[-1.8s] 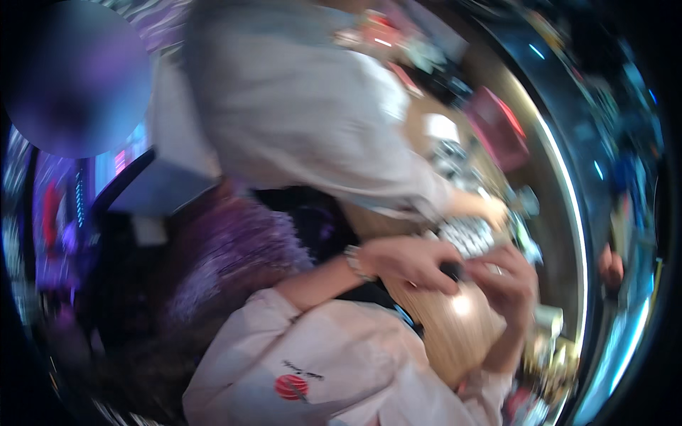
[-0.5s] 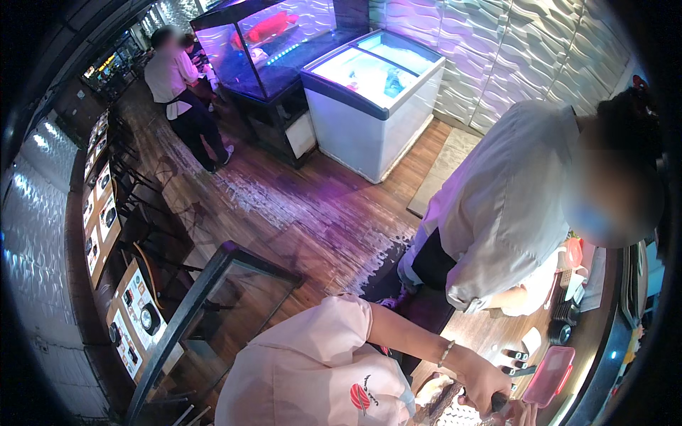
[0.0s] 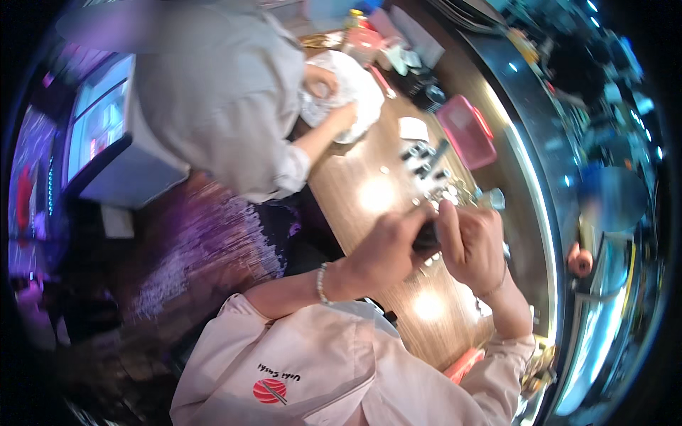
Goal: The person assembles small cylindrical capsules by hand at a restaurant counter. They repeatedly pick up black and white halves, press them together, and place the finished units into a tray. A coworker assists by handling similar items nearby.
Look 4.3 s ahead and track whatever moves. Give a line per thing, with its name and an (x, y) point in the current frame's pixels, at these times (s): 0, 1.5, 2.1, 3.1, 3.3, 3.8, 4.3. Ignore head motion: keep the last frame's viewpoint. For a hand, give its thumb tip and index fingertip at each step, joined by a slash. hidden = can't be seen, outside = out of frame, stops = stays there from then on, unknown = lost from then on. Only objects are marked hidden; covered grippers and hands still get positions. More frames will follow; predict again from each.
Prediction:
small black bottle: (427, 236) (406, 243) (451, 213) hidden hidden hidden hidden
left hand: (435, 247)/(439, 223) (405, 248)/(413, 231) (381, 232)/(379, 218) (365, 228)/(360, 219) (359, 227)/(353, 218) (359, 228)/(353, 221) (359, 233)/(354, 223)
right hand: (438, 210)/(446, 238) (413, 238)/(414, 248) (448, 212)/(454, 213) (423, 190)/(424, 186) (421, 194)/(423, 184) (418, 184)/(421, 181) (440, 200)/(443, 196)

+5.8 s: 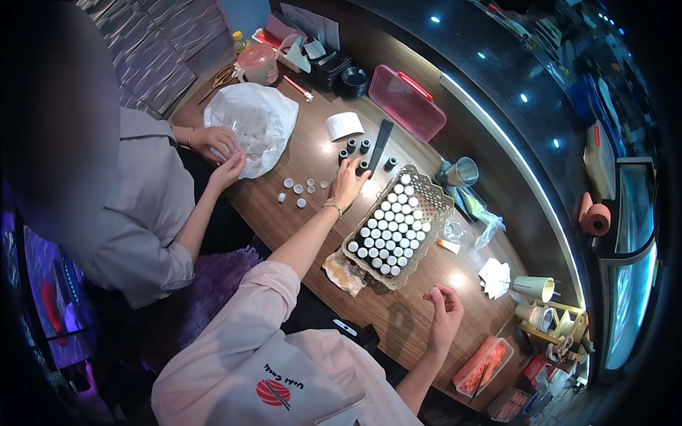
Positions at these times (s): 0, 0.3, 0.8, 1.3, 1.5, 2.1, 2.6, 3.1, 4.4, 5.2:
small black bottle: (361, 168) (358, 176) (332, 218) (323, 232) (324, 232) (325, 231) (324, 232) (331, 228) hidden (328, 245)
small translucent bottle stopper: (425, 296) (421, 290) (374, 274) (344, 231) (341, 226) (332, 227) (332, 228) hidden hidden (337, 240)
left hand: (368, 173)/(360, 160) (365, 180)/(359, 169) (342, 222)/(337, 211) (333, 236)/(328, 224) (331, 236)/(328, 224) (330, 236)/(328, 223) (331, 237)/(327, 224) (337, 236)/(333, 223) (351, 240)/(341, 233) (338, 250)/(332, 237)
right hand: (436, 291)/(434, 288) (430, 284)/(428, 281) (376, 276)/(379, 272) (347, 233)/(351, 229) (342, 227)/(345, 224) (334, 226)/(336, 221) (334, 227)/(336, 223) (342, 220)/(349, 214) (321, 198)/(329, 185) (349, 217)/(343, 210)

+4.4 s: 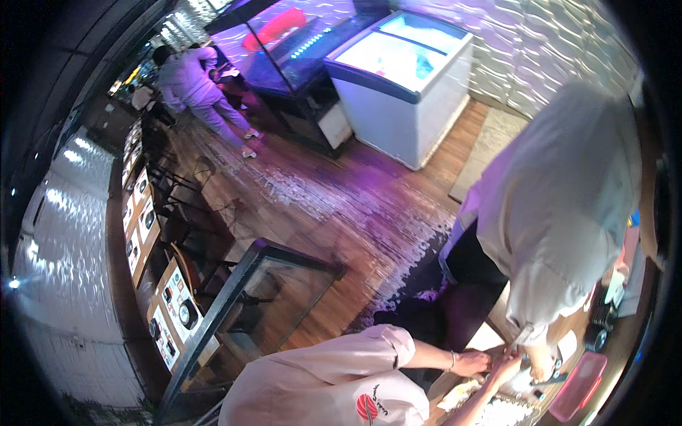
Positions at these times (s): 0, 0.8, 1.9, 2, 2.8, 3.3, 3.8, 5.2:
small black bottle: hidden (482, 376) (528, 393) (528, 393) (522, 404) (520, 402) (517, 399) hidden
small white bottle cap: hidden (514, 386) (536, 401) (536, 402) (529, 415) hidden hidden hidden
left hand: (479, 383)/(483, 370) (476, 380)/(487, 373) (521, 404)/(535, 390) (522, 404)/(535, 391) (521, 415)/(517, 418) outside (502, 414)/(491, 398) (529, 415)/(533, 404)
right hand: (511, 345)/(519, 346) (514, 393)/(516, 383) (530, 407)/(542, 395) (530, 408)/(542, 396) (520, 425)/(537, 409) outside (522, 419)/(524, 401) (597, 257)/(600, 256)

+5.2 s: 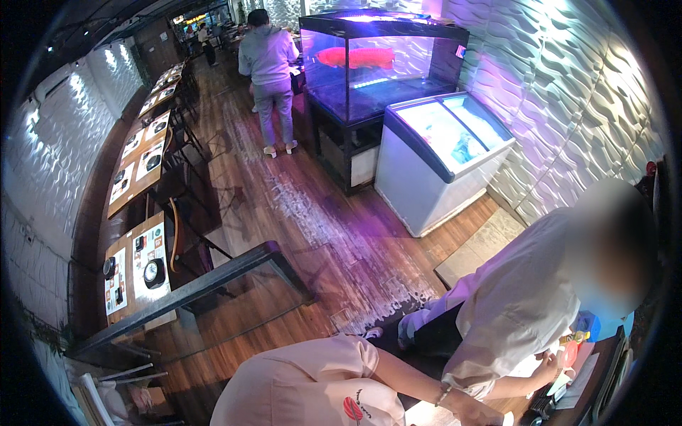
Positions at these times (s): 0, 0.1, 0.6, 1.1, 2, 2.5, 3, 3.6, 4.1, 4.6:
left hand: outside outside outside outside outside outside outside outside (406, 423)/(425, 416) (454, 396)/(458, 384)
right hand: (553, 353)/(556, 352) (550, 353)/(555, 352) (554, 351)/(553, 356) (515, 418)/outside (513, 419)/outside outside outside outside outside outside

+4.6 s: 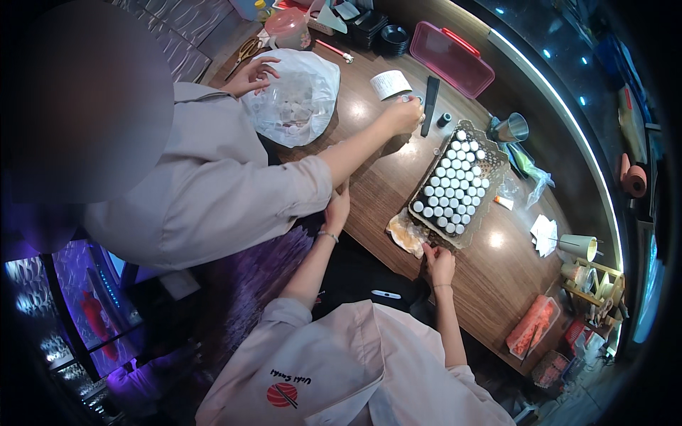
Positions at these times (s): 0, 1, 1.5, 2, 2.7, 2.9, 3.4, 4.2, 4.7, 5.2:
small black bottle: (413, 105) (413, 105) (413, 105) (413, 105) (415, 107) (415, 108) (403, 127) (344, 266) (355, 280) (392, 261)
small translucent bottle stopper: hidden hidden hidden (450, 159) (479, 217) (486, 218) hidden hidden hidden (413, 253)
left hand: (349, 179)/(336, 173) (338, 183)/(333, 181) (335, 184)/(333, 177) (382, 207)/(377, 203) (423, 116)/(409, 100) (423, 114)/(414, 104) (412, 130)/(404, 121) (358, 262)/(343, 250) (364, 277)/(352, 269) (398, 263)/(388, 251)
right hand: (425, 244)/(432, 257) (437, 138)/(439, 139) (430, 139)/(430, 140) (451, 162)/(450, 160) (492, 208)/(491, 202) (499, 207)/(498, 201) (473, 195)/(471, 185) (378, 221)/(372, 214) (380, 238)/(376, 234) (411, 253)/(411, 246)

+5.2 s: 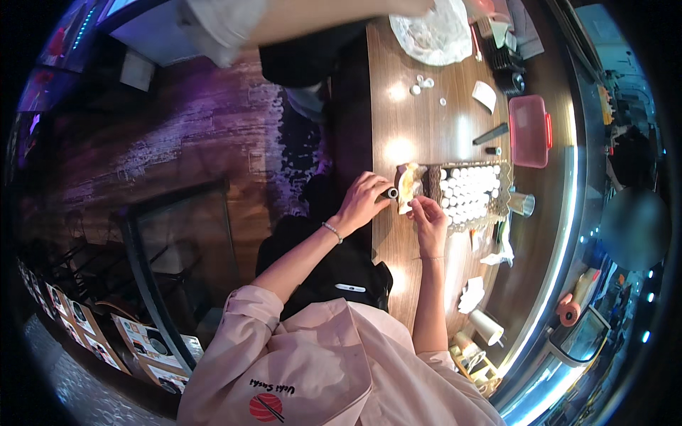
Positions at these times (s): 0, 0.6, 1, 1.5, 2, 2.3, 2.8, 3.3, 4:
small black bottle: (390, 193) (388, 197) (386, 197) (386, 197) (386, 197) (386, 198) (386, 197) (345, 222) (302, 198)
small translucent bottle stopper: (411, 202) (400, 200) (394, 197) (393, 197) (392, 197) (392, 197) (391, 197) (354, 221) (313, 187)
left hand: (388, 200)/(391, 184) (384, 204)/(390, 189) (382, 204)/(389, 190) (384, 203)/(390, 191) (386, 203)/(390, 191) (386, 204)/(388, 193) (388, 203)/(389, 191) (352, 227)/(351, 212) (319, 198)/(307, 182)
right hand: (413, 201)/(413, 197) (400, 201)/(401, 200) (396, 200)/(398, 198) (396, 199)/(397, 195) (396, 197)/(400, 196) (395, 198)/(400, 195) (403, 184)/(406, 184) (414, 112)/(423, 104) (415, 91)/(423, 83)

